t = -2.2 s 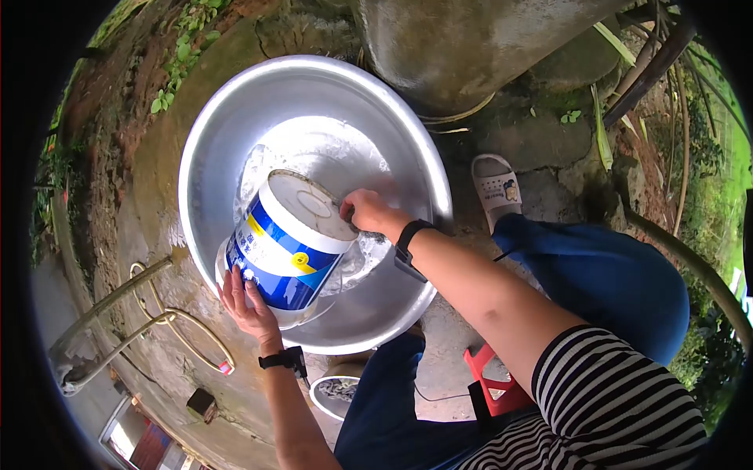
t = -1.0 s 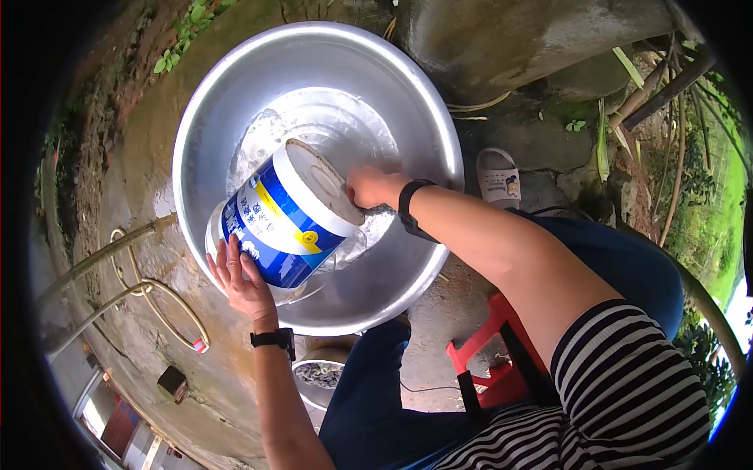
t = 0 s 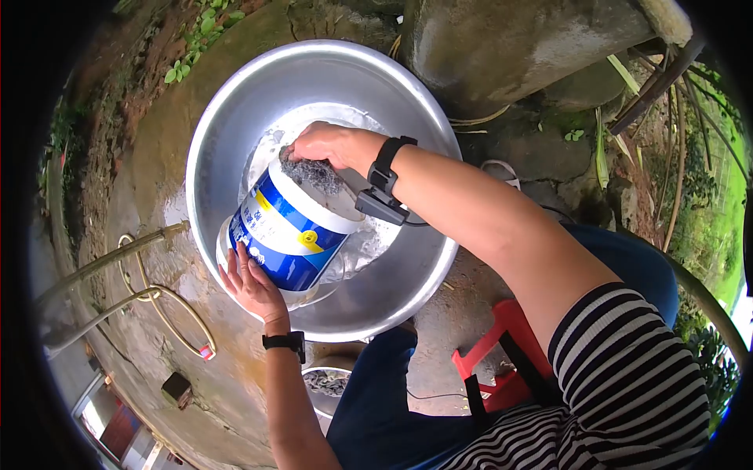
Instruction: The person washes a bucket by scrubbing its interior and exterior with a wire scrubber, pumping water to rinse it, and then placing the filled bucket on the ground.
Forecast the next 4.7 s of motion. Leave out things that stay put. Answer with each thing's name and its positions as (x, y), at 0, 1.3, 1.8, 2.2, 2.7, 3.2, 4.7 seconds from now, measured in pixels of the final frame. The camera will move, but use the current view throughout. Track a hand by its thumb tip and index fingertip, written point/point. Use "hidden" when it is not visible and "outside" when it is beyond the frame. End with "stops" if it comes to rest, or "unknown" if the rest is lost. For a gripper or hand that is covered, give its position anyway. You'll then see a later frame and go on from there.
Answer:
white plastic bucket with blue label: (288, 229) (297, 225) (287, 228) (263, 259) (210, 284) (210, 223) (224, 289)
gray steel wire scrubber: (311, 172) (359, 210) (383, 212) stops
left hand: (249, 258)/(241, 239) (249, 257)/(241, 239) (230, 259)/(207, 285) (257, 277)/(235, 269) (337, 354)/(323, 336) (251, 342)/(219, 304) (239, 404)/(161, 378)
right hand: (289, 158)/(283, 160) (365, 209)/(359, 206) (387, 168)/(388, 155) (301, 177)/(288, 161) (326, 258)/(328, 191) (325, 145)/(307, 81) (339, 101)/(372, 110)

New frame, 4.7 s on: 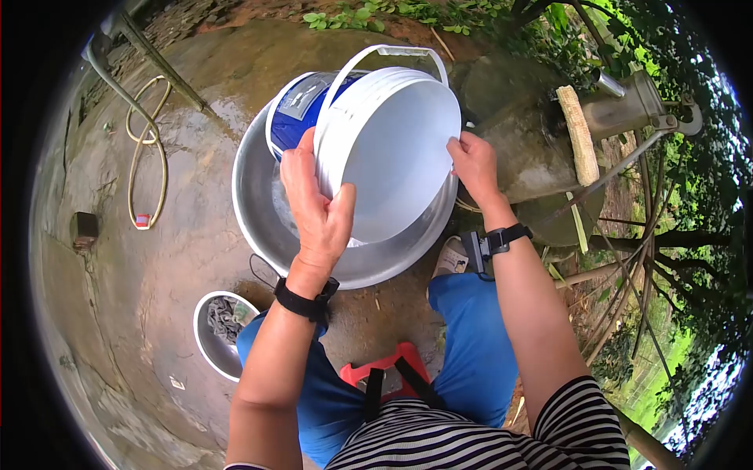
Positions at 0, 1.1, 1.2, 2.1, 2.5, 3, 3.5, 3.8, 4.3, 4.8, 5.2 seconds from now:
white plastic bucket with blue label: (367, 147) (345, 133) (346, 133) (427, 170) (307, 115) (341, 139) (358, 181) (356, 188) (369, 188) (384, 155) (384, 147)
long metal pump handle: (624, 163) (624, 163) (624, 163) (624, 163) (624, 163) (624, 163) (615, 156) (648, 199) (664, 215) (645, 199) (616, 163)
left hand: (337, 182)/(313, 131) (276, 159)/(266, 152) (276, 158)/(267, 150) (396, 210)/(379, 181) (232, 143)/(223, 149) (296, 147)/(275, 147) (371, 162)/(339, 166) (379, 166)/(349, 171) (399, 169)/(372, 168) (434, 137)/(408, 131) (450, 115)/(432, 113)
right hand: (451, 137)/(455, 149) (420, 155)/(426, 123) (421, 149)/(430, 118) (344, 165)/(335, 153) (360, 191)/(356, 150) (429, 153)/(419, 132) (557, 197)/(557, 195) (611, 261)/(595, 278) (642, 291)/(634, 299) (609, 268)/(603, 269) (565, 206)/(561, 207)

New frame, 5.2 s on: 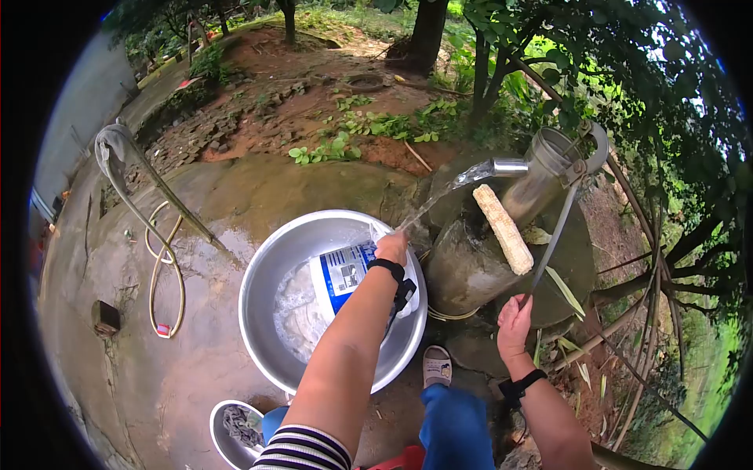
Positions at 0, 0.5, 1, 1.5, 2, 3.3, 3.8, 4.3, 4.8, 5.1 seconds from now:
white plastic bucket with blue label: (356, 278) (360, 273) (359, 269) (369, 256) (378, 271) (375, 274) (370, 293) (322, 301) (337, 297) (304, 298)
long metal pump handle: (557, 233) (597, 262) (565, 251) (578, 256) (574, 257) (565, 260) (539, 237) (549, 240) stops
left hand: (406, 239)/(394, 239) (406, 224)/(403, 229) (404, 239)/(409, 230) (354, 221)/(342, 231) (360, 247)/(352, 249) (352, 252)/(353, 258) (332, 269)/(342, 272) (286, 313)/(299, 322) (308, 332)/(305, 322) (268, 316)/(255, 310)
right hand: (513, 297)/(511, 299) (576, 349)/(572, 351) (523, 316)/(520, 318) (557, 346)/(554, 350) (552, 341)/(553, 345) (536, 347)/(537, 351) (491, 319)/(494, 321) (354, 311)/(352, 315) (382, 305)/(389, 286) (349, 325)/(354, 301)

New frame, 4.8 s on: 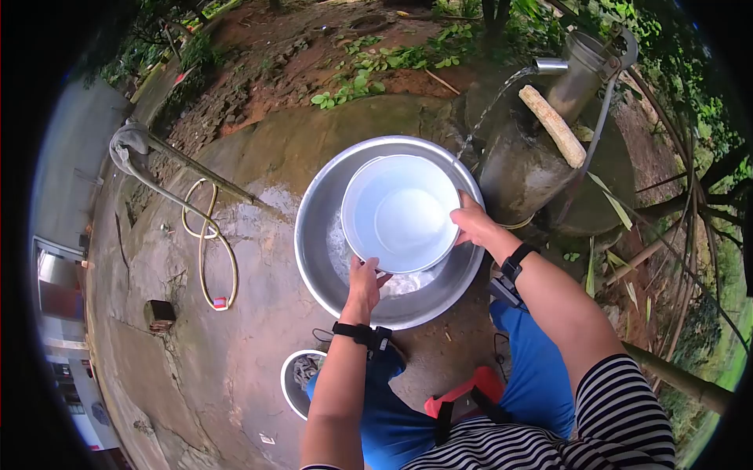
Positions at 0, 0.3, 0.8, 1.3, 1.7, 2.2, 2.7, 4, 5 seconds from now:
white plastic bucket with blue label: (401, 214) (367, 221) (372, 244) (371, 215) (354, 213) (385, 189) (407, 189) (367, 163) (323, 231)
left hand: (376, 255)/(370, 247) (333, 247)/(318, 245) (337, 250)/(325, 238) (337, 228)/(324, 226) (326, 246)/(316, 237) (380, 236)/(370, 238) (407, 215)/(407, 219) (359, 196)/(372, 191) (341, 248)/(335, 227)
right hand: (448, 214)/(450, 196) (418, 239)/(417, 217) (372, 232)/(361, 224) (343, 259)/(337, 259) (394, 211)/(420, 202) (393, 215)/(385, 173) (389, 180)/(387, 141) (397, 228)/(389, 203) (400, 207)/(406, 204)

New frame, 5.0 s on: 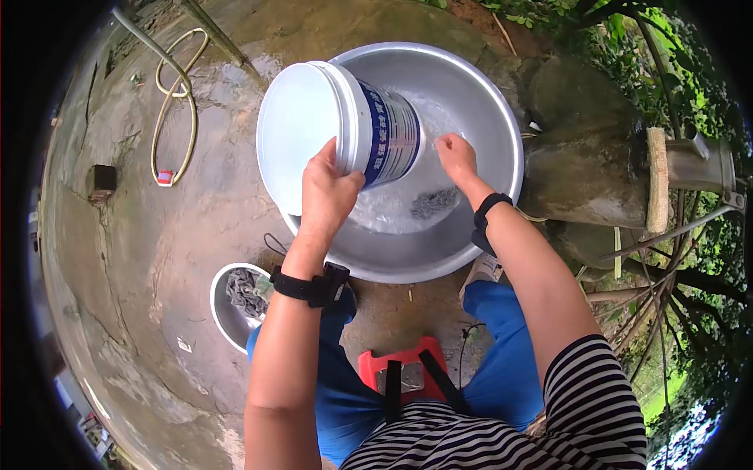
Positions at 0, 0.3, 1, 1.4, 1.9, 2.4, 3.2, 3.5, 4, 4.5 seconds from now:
white plastic bucket with blue label: (339, 135) (337, 124) (404, 127) (385, 135) (398, 138) (401, 133) (431, 135) (422, 136) (404, 125) (414, 121)
gray steel wire scrubber: (434, 203) (408, 225) (538, 178) (502, 177) (481, 191) (487, 191) (535, 168) (530, 168) (525, 164) (508, 180)
left hand: (357, 172)/(357, 136) (355, 162)/(351, 127) (406, 162)/(396, 123) (426, 183)/(418, 145) (439, 202)/(435, 169) (434, 210)/(436, 175) (456, 217)/(453, 177) (446, 219)/(453, 181) (438, 211)/(445, 174) (430, 209)/(429, 181)
right hand: (434, 141)/(440, 140) (403, 217)/(409, 196) (539, 159)/(558, 109) (500, 164)/(505, 109) (469, 171)/(471, 145) (469, 168)/(480, 148) (527, 129)/(528, 108) (519, 137)/(516, 110) (511, 138)/(510, 109) (487, 147)/(496, 126)

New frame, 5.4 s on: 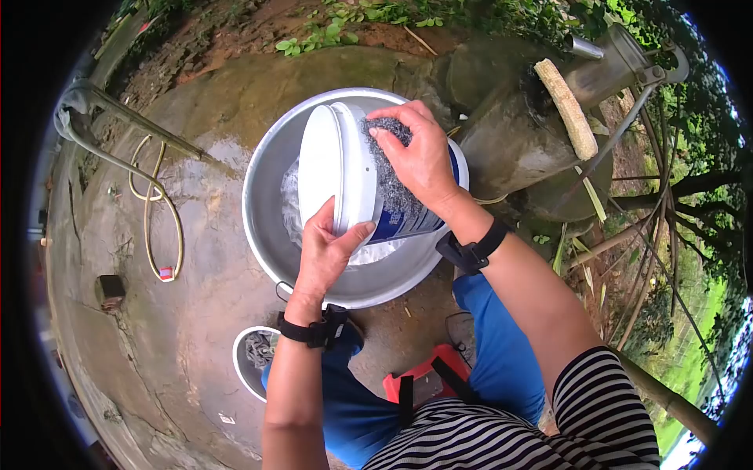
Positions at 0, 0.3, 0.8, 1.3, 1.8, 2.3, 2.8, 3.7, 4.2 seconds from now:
white plastic bucket with blue label: (379, 174) (358, 180) (349, 173) (355, 194) (346, 178) (342, 176) (339, 182) (306, 181) (314, 187)
gray steel wire scrubber: (392, 159) (361, 186) (319, 225) (365, 185) (328, 217) (322, 217) (343, 213) (318, 218) (321, 200)
left hand: (371, 223)/(363, 198) (343, 216)/(338, 190) (287, 189)/(304, 175) (304, 196)/(323, 188) (273, 195)/(289, 181) (281, 190)/(300, 175) (282, 191)/(301, 174) (247, 195)/(291, 160) (270, 195)/(308, 164)
right hand: (377, 137)/(375, 121) (353, 173)/(346, 159) (326, 227)/(316, 221) (352, 156)/(348, 145) (335, 221)/(327, 209) (328, 217)/(318, 207) (340, 198)/(331, 184) (329, 223)/(318, 211) (331, 206)/(320, 193)

